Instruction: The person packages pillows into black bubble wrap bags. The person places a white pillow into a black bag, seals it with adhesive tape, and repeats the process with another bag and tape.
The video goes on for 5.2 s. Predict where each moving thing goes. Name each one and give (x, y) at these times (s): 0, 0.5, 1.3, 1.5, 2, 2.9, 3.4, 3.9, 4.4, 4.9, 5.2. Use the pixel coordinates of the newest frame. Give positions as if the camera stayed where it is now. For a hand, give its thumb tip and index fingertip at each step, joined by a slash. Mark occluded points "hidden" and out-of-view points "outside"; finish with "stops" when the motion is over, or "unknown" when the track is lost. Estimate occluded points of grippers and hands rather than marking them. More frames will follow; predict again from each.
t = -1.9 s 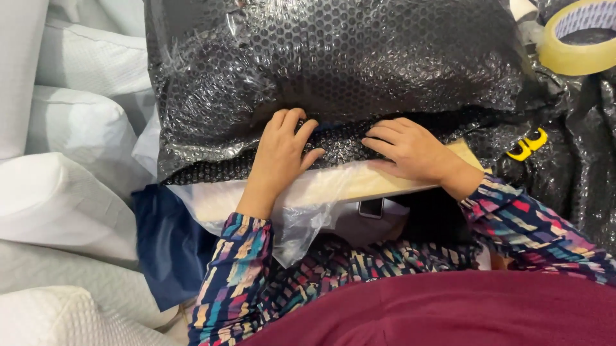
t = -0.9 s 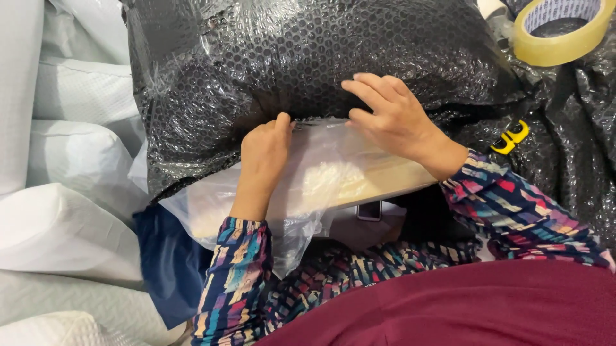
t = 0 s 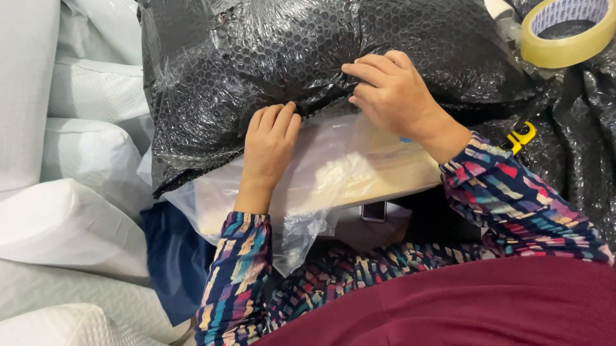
black bubble wrap bag with pillow inside: (322, 40) (323, 43) (324, 37) (323, 38) (318, 41) (314, 53) (311, 54) (305, 61) (307, 55) stops
left hand: (289, 116)/(295, 118) (292, 117)/(291, 124) (296, 121)/(289, 115) (264, 155)/(243, 142) (229, 129)/(225, 137) (189, 160)/(190, 159) (191, 164)/(187, 163) (167, 178)/(165, 178) (163, 162)/(167, 170) (163, 169)/(162, 172) (208, 177)/(195, 169)
right hand: (352, 94)/(363, 98) (338, 102)/(349, 107) (333, 98)/(342, 97) (332, 97)/(341, 99) (333, 98)/(342, 99) (333, 94)/(343, 96) stops

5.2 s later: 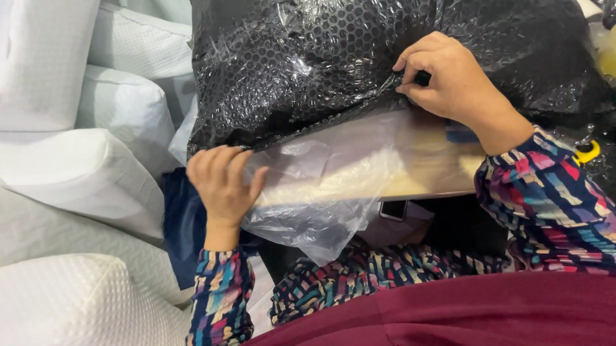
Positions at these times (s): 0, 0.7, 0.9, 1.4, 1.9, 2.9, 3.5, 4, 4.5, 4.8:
black bubble wrap bag with pillow inside: (387, 40) (392, 33) (395, 28) (403, 21) (406, 27) (411, 25) (410, 22) (403, 18) (396, 14) (392, 14)
left hand: (258, 163)/(246, 153) (298, 118)/(295, 113) (319, 133)/(317, 128) (409, 93)/(403, 85) (399, 99)/(403, 97) (402, 99)/(399, 100) (403, 97)/(399, 96) (402, 97)/(403, 89) (403, 93)/(413, 89) (408, 94)/(413, 87)
right hand: (400, 88)/(411, 89) (399, 90)/(412, 91) (400, 89)/(410, 91) (423, 105)/(436, 92) (536, 108)/(534, 108) (531, 101)/(533, 95) (513, 117)/(526, 93) (457, 89)/(467, 88) (463, 85)/(467, 87) (583, 53)/(599, 44)

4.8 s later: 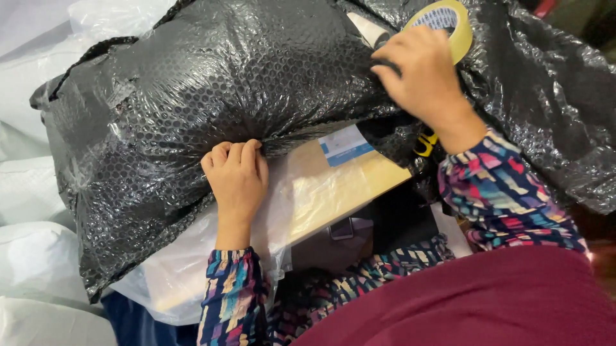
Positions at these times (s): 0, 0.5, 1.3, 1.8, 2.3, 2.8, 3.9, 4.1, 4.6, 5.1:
black bubble wrap bag with pillow inside: (210, 96) (210, 95) (218, 139) stops
roll of clear packing tape: (439, 29) (437, 27) (295, 198) (296, 204) (292, 206) (293, 207) (299, 210) (297, 211) (290, 224) (293, 220)
crumpled scrap of clear tape: hidden (391, 18) (298, 171) (311, 202) hidden hidden hidden hidden hidden (285, 186)
left hand: (254, 151)/(256, 144) (270, 150)/(259, 153) (305, 209)/(273, 170) (307, 218)/(286, 180) (306, 222)/(281, 185) (309, 223)/(286, 189) (310, 235)/(283, 191) (308, 238)/(283, 193) (287, 216)/(278, 196) (285, 206)/(269, 190)
right hand: (369, 72)/(375, 62) (430, 45)/(435, 37) (321, 197)/(325, 164) (304, 207)/(299, 201) (294, 205)/(291, 207) (293, 207)/(293, 213) (293, 185)/(290, 185) (292, 186)/(290, 184) (282, 193)/(272, 195) (290, 216)/(292, 199)

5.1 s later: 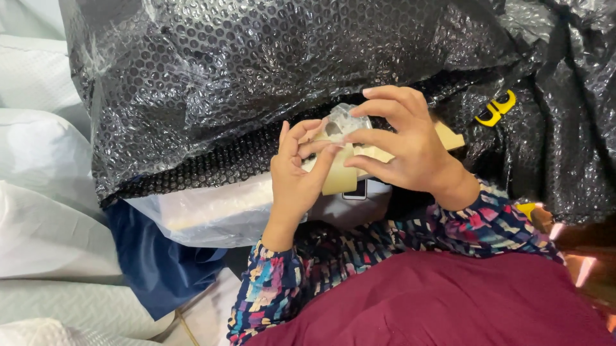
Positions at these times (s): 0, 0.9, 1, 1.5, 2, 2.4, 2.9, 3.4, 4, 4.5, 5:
crumpled scrap of clear tape: (344, 123) (338, 137) (336, 136) (418, 77) (404, 151) (407, 154) hidden hidden (411, 153) stops
left hand: (335, 146)/(321, 125) (340, 157)/(326, 136) (339, 157)/(326, 137) (333, 161)/(318, 150) (338, 155)/(332, 159) (341, 156)/(347, 171) (341, 164)/(346, 183) (340, 167)/(348, 186) (343, 164)/(355, 163) (346, 165)/(357, 164) (349, 165)/(360, 157)
right hand: (343, 158)/(351, 139) (354, 134)/(352, 137) (357, 128)/(353, 132) (440, 65)/(436, 66) (408, 159)/(407, 152) (406, 154)/(406, 140) (349, 144)/(343, 136) (379, 102)/(376, 105) (412, 134)/(401, 134) (356, 145)/(357, 141) (359, 137)/(364, 139)

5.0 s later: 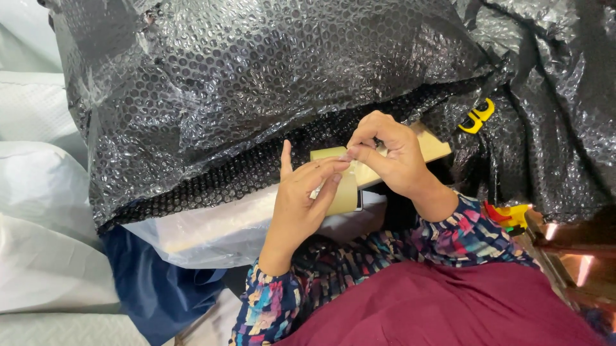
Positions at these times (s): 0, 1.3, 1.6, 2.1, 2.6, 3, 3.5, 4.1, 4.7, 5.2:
yellow-handled scissors: (476, 115) (476, 115) (476, 115) (476, 115) (473, 117) (480, 124) (517, 150) (398, 203) (377, 161) (374, 164)
left hand: (339, 174)/(348, 166) (330, 166)/(333, 149) (333, 169)/(334, 151) (338, 175)/(338, 155) (337, 176)/(338, 155) (333, 174)/(334, 146) (331, 173)/(333, 147) (324, 164)/(333, 148) (322, 165)/(332, 152) (331, 173)/(341, 155)
right hand: (347, 147)/(351, 149) (429, 133)/(427, 132) (430, 134)/(430, 132) (452, 127)/(450, 118) (472, 116)/(476, 117) (502, 134)/(500, 130) (533, 163)/(519, 138) (419, 206)/(396, 189) (415, 174)/(388, 152) (412, 176)/(388, 151)

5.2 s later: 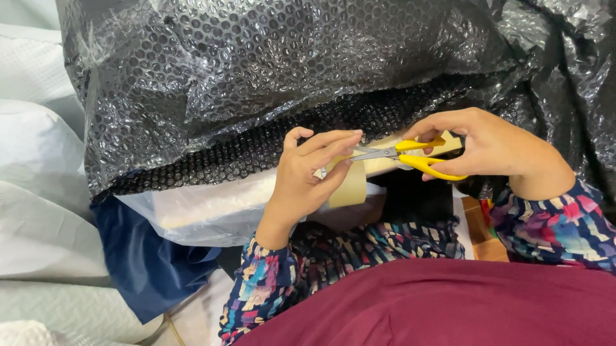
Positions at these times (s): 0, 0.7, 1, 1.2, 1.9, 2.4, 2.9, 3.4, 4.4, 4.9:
roll of clear packing tape: (345, 177) (343, 176) (343, 176) (343, 176) (343, 177) (344, 177) (344, 178) (344, 178) (377, 175) (557, 4)
yellow-handled scissors: (402, 153) (399, 154) (399, 154) (399, 154) (399, 154) (393, 155) (388, 154) (384, 154) (483, 93) (572, 34)
left hand: (346, 160)/(361, 143) (347, 159)/(361, 142) (348, 160)/(361, 142) (348, 159)/(361, 141) (348, 159)/(360, 141) (349, 161)/(362, 144) (350, 161)/(363, 143) (348, 160)/(361, 141) (377, 157)/(386, 120) outside
right hand: (428, 170)/(405, 143) (423, 168)/(404, 144) (422, 165)/(406, 145) (423, 166)/(406, 147) (428, 162)/(408, 145) (420, 162)/(399, 147) (417, 160)/(395, 146) (413, 160)/(387, 146) (485, 111)/(478, 89) (557, 47)/(576, 22)

